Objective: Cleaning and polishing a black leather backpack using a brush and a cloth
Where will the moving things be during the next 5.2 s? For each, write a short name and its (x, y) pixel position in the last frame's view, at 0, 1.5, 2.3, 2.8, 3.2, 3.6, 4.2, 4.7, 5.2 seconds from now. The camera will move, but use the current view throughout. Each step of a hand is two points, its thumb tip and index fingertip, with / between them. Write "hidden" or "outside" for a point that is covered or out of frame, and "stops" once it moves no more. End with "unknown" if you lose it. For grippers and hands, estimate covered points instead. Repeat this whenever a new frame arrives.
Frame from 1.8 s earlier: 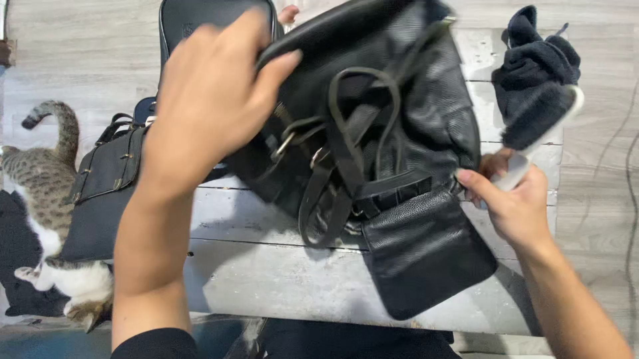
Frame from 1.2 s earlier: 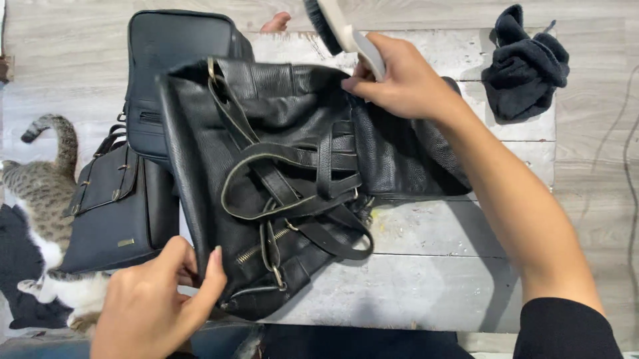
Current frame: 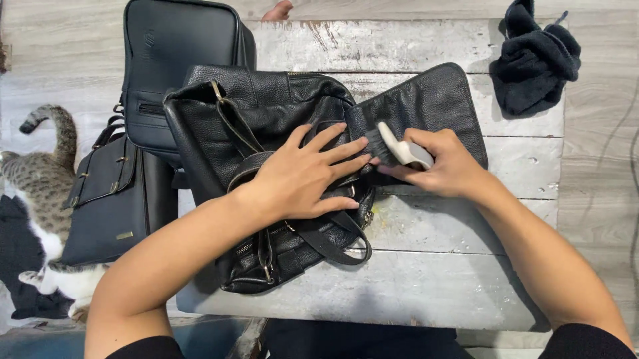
white brush with gray handle: (404, 152) (394, 119) (425, 175) (423, 174) (414, 143) (438, 184) (444, 185) (432, 134) (436, 120)
left hand: (354, 205)/(364, 154) (328, 198)/(315, 186) (326, 193)/(334, 180) (322, 195)/(335, 170) (311, 197)/(348, 178) stops
right hand: (392, 172)/(403, 163) (396, 131)/(378, 109) (423, 191)/(405, 168) (427, 188)/(406, 164) (418, 153)/(401, 128) (443, 198)/(424, 175) (452, 201)/(426, 175) (434, 149)/(418, 122) (436, 131)/(422, 107)

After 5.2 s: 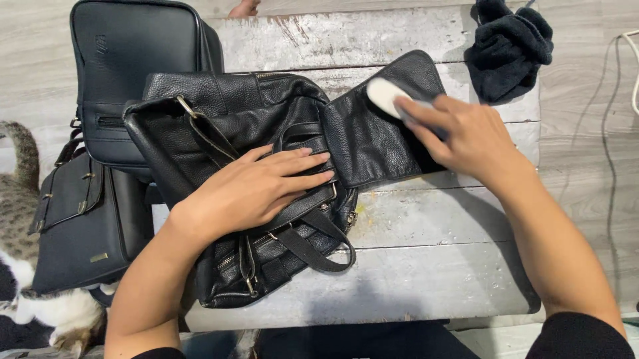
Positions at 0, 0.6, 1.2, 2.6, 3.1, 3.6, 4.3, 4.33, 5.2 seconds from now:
white brush with gray handle: (414, 110) (416, 111) (444, 164) (458, 156) (449, 103) (450, 105) (468, 152) (471, 160) (438, 169)
left hand: (292, 198)/(329, 173) (294, 198)/(329, 173) (294, 197)/(329, 172) (290, 197)/(327, 170) (293, 196)/(326, 173) (339, 210)/(362, 158) stops
right hand: (416, 121)/(400, 98) (417, 121)/(403, 103) (453, 173)/(432, 155) (459, 167)/(445, 145) (449, 110)/(441, 87) (447, 116)/(439, 92) (468, 163)/(459, 139) (471, 173)/(462, 148) (436, 187)/(421, 165)

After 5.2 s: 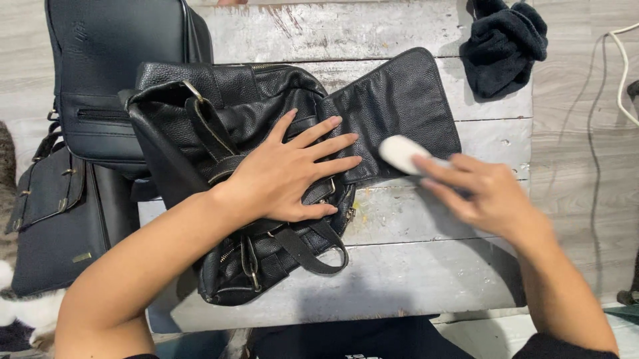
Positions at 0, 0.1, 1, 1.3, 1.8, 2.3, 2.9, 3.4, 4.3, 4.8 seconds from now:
white brush with gray handle: (431, 166) (410, 168) (390, 181) (421, 167) (440, 170) (428, 146) (431, 171) (419, 134) (448, 144) (447, 128)
left hand: (333, 208)/(357, 157) (334, 208)/(357, 156) (330, 209)/(348, 139) stops
right hand: (429, 184)/(414, 161) (414, 186)/(391, 161) (398, 199)/(376, 175) (423, 182)/(409, 164) (444, 185)/(423, 163) (428, 161)/(413, 138) (437, 188)/(415, 164) (417, 149)/(402, 124) (444, 155)/(433, 130) (443, 140)/(434, 115)

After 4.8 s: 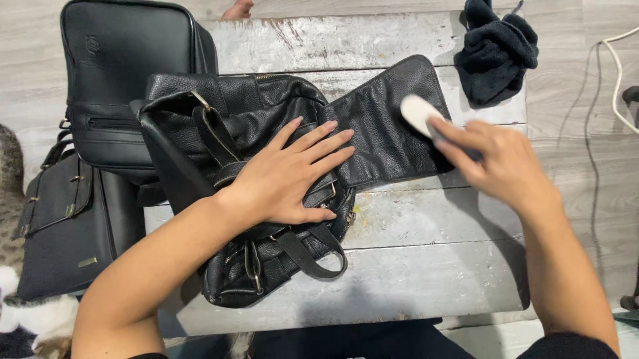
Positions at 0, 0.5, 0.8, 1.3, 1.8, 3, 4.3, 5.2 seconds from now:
white brush with gray handle: (445, 133) (453, 91) (474, 183) (397, 243) (413, 248) stops
dark navy cloth: (495, 56) (495, 56) (495, 56) (495, 56) (495, 56) (335, 126) (370, 131) (412, 169)
left hand: (330, 216)/(350, 146) (332, 218)/(350, 146) (331, 216)/(349, 145) (327, 213)/(337, 135) (328, 211)/(340, 136) (327, 203)/(312, 114) (322, 196)/(312, 110) (323, 205)/(349, 150)
right hand: (442, 144)/(432, 120) (449, 98)/(445, 74) (473, 197)/(461, 169) (408, 253)/(380, 220) (414, 259)/(387, 223) (347, 148)/(326, 120) (377, 154)/(360, 129) (418, 187)/(401, 164)

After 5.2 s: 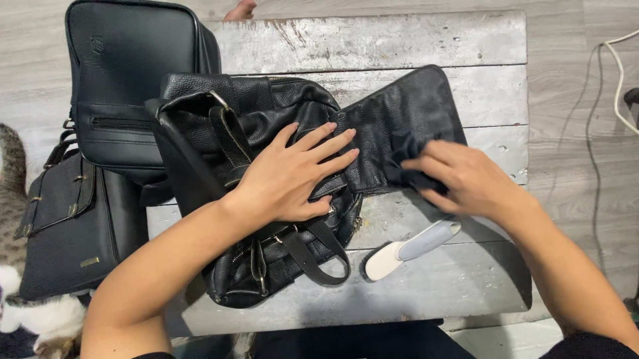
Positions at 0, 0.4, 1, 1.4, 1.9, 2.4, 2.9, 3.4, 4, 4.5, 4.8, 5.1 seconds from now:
black pebbled leather backpack: (278, 177) (278, 177) (281, 178) (280, 176) (282, 178) (281, 176) (281, 179) (280, 179) (280, 179) (272, 181) (263, 178) (241, 165)
dark navy cloth: (417, 168) (405, 90) (420, 62) (447, 149) (435, 73) (437, 158) (481, 86) (498, 63) stops
left hand: (328, 203)/(355, 148) (329, 201)/(354, 145) (328, 204)/(356, 148) (328, 202)/(355, 146) (329, 205)/(357, 149) (327, 203)/(356, 146) (325, 205)/(355, 150) (313, 195)/(335, 143) (218, 177)/(158, 167) (204, 214)/(182, 156) (185, 230)/(200, 189) (169, 244)/(187, 189)
right hand: (422, 186)/(406, 163) (407, 117)/(400, 93) (426, 74)/(428, 54) (446, 165)/(446, 143) (437, 87)/(442, 67) (432, 172)/(434, 151) (480, 83)/(487, 70) (413, 138)/(414, 103) (348, 205)/(326, 134) (337, 187)/(358, 105) (344, 187)/(359, 107) (361, 172)/(360, 98)

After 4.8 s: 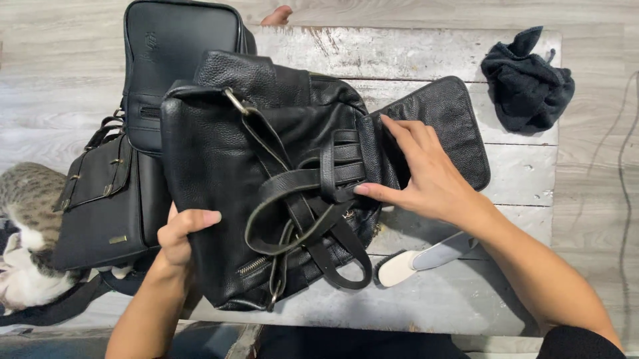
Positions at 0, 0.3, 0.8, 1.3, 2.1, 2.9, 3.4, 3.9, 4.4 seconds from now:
black pebbled leather backpack: (285, 177) (266, 163) (245, 123) (259, 125) (426, 113) (412, 105) (382, 104) (368, 114) (363, 125)
left hand: (207, 221)/(224, 183) (193, 231)/(215, 181) (178, 186)/(184, 123) (222, 199)/(172, 60) (412, 151)/(420, 67) (322, 88)/(313, 83) (299, 112)/(274, 76) (402, 171)/(403, 105) (406, 153)/(405, 75)
right hand: (363, 193)/(384, 118) (382, 180)/(387, 108) (398, 204)/(418, 94) (376, 166)/(373, 117) (480, 138)/(462, 106) (477, 107)/(486, 59) (437, 101)/(462, 52) (420, 131)/(464, 74) (498, 133)/(533, 87)

